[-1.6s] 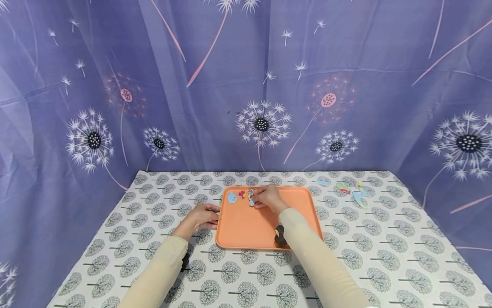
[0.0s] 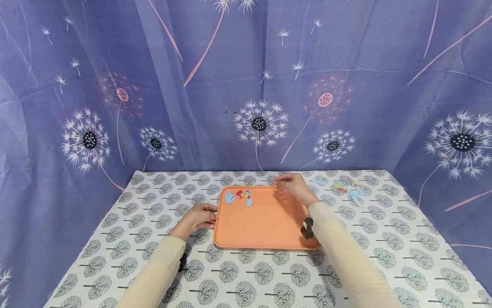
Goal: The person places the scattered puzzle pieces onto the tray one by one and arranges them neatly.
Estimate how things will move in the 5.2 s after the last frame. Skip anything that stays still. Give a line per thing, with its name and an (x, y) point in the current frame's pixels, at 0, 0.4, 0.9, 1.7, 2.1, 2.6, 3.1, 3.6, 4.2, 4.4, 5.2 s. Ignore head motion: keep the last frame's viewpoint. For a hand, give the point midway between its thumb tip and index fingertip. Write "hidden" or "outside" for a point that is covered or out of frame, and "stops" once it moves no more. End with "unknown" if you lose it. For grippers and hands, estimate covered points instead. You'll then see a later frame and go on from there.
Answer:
green and red puzzle piece: (340, 187) (340, 187) (340, 187) (340, 187) (340, 187) (339, 186) (340, 186) (340, 186) (337, 185) (333, 184) (308, 181)
right hand: (279, 182) (295, 178) (320, 172) (344, 178) (348, 183) (346, 186) (345, 187) (347, 185) (345, 181) (341, 181) (314, 178)

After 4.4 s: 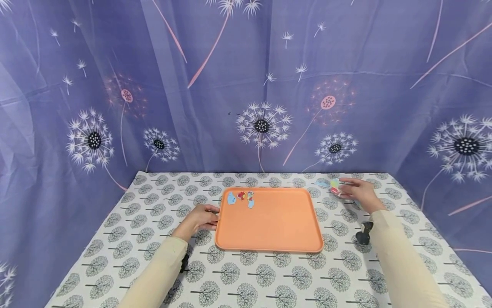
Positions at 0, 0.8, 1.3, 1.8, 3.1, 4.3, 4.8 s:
green and red puzzle piece: (335, 187) (310, 183) (291, 184) (278, 187) (262, 197) stops
right hand: (343, 183) (317, 180) (298, 181) (286, 185) (268, 194) (267, 195) (275, 187)

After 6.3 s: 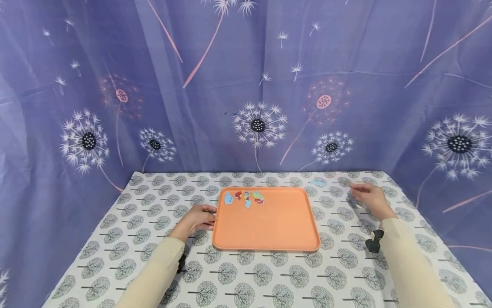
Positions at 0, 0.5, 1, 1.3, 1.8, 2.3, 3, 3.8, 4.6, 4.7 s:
curved blue and green puzzle piece: (353, 197) (353, 197) (353, 197) (351, 197) (344, 193) (320, 183) (291, 183) (273, 193) (271, 197) (271, 197)
right hand: (352, 188) (358, 196) (357, 198) (356, 198) (348, 188) (324, 180) (295, 181) (277, 190) (274, 194) (274, 194)

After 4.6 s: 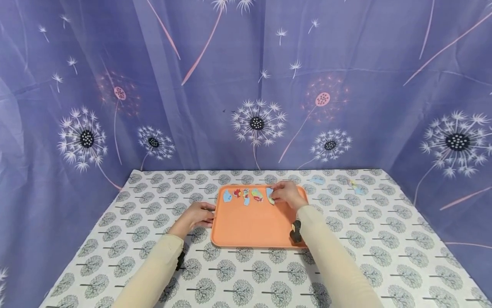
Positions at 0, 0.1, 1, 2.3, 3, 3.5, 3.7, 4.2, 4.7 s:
small light blue puzzle piece: (317, 180) (317, 180) (317, 180) (317, 180) (317, 180) (318, 181) (318, 182) (317, 182) (306, 182)
right hand: (273, 192) (273, 192) (277, 188) (323, 178) (322, 183) (323, 183) (324, 183) (322, 181) (311, 180)

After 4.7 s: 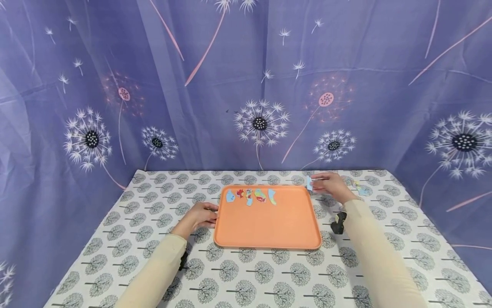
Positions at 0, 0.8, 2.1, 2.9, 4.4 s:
small light blue puzzle piece: (309, 183) (286, 193) (284, 196) stops
right hand: (314, 180) (291, 191) (289, 194) (313, 177) (366, 187)

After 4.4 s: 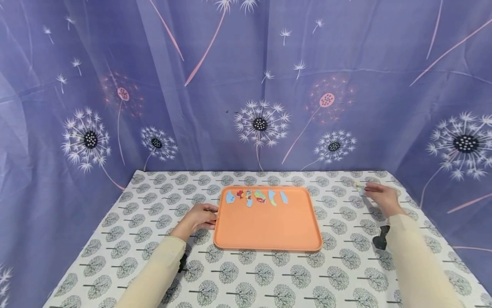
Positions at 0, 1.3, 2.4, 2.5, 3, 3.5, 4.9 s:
blue and yellow puzzle piece: (361, 188) (362, 187) (331, 189) (327, 189) (314, 192) (301, 194) (296, 198)
right hand: (367, 188) (367, 188) (336, 186) (333, 186) (319, 188) (306, 190) (299, 193)

